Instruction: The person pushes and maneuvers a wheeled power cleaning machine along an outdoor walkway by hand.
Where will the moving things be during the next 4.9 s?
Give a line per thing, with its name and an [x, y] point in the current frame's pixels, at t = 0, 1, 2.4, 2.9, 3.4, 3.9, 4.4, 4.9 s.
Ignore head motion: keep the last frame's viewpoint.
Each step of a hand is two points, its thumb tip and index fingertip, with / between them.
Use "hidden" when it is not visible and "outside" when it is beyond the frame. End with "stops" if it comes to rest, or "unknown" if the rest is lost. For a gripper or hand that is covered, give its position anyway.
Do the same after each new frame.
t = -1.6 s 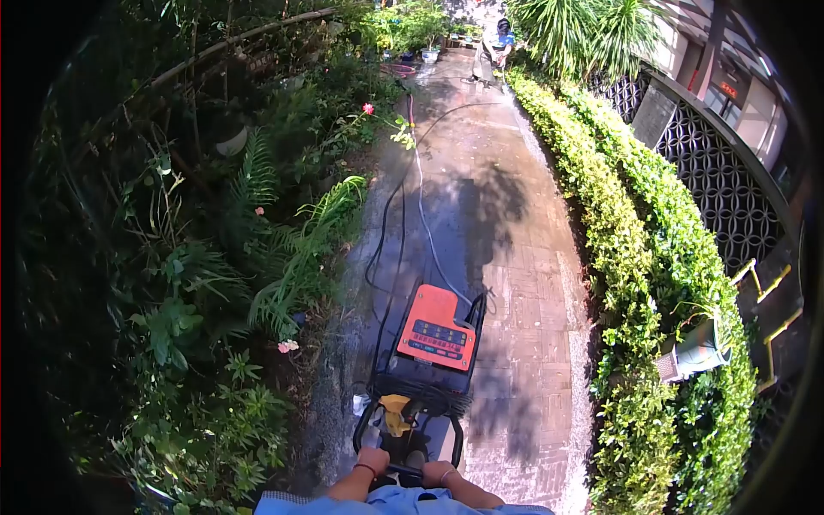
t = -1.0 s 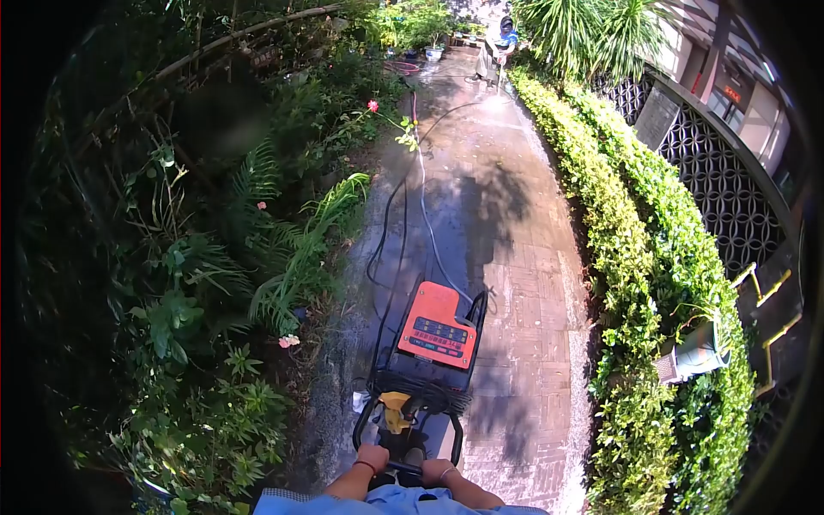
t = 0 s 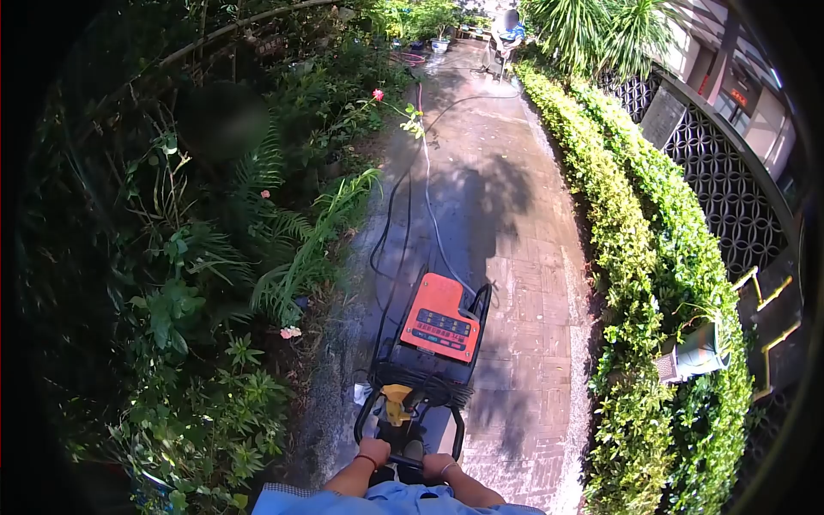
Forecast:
orange and black wheeled pressure washer: [431, 350] [428, 353] [365, 508] outside outside outside outside outside
left hand: [383, 453]/[382, 454] [380, 458]/[380, 459] outside outside outside outside stops
right hand: [426, 470]/[429, 469] [420, 477]/[424, 472] outside outside outside outside outside outside

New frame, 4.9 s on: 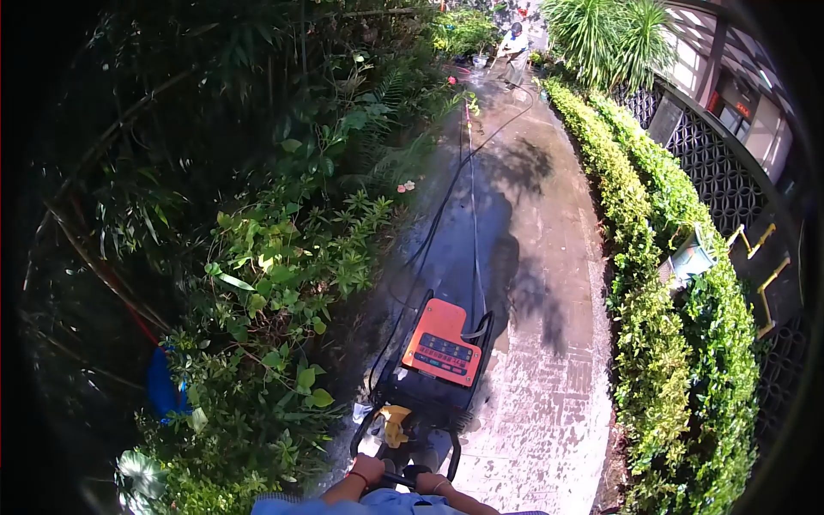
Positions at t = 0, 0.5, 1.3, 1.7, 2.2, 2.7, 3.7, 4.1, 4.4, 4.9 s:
orange and black wheeled pressure washer: [431, 375] [435, 369] [419, 374] [413, 384] [428, 379] [436, 355] [527, 342] [530, 346] [526, 372] [527, 379]
left hand: [376, 475]/[374, 473] [384, 469]/[382, 468] [374, 458]/[376, 460] [373, 469]/[372, 472] [358, 476]/[356, 477] [354, 434]/[351, 435] [536, 414]/[530, 415] [519, 429]/[515, 428] [489, 441]/[486, 439] [493, 451]/[492, 447]
right hand: [414, 491]/[417, 486] [420, 485]/[422, 481] [412, 477]/[419, 475] [410, 487]/[417, 486] [396, 496]/[399, 496] [385, 458]/[389, 461] [564, 417]/[564, 411] [548, 434]/[550, 430] [518, 459]/[523, 454] [524, 464]/[524, 458]

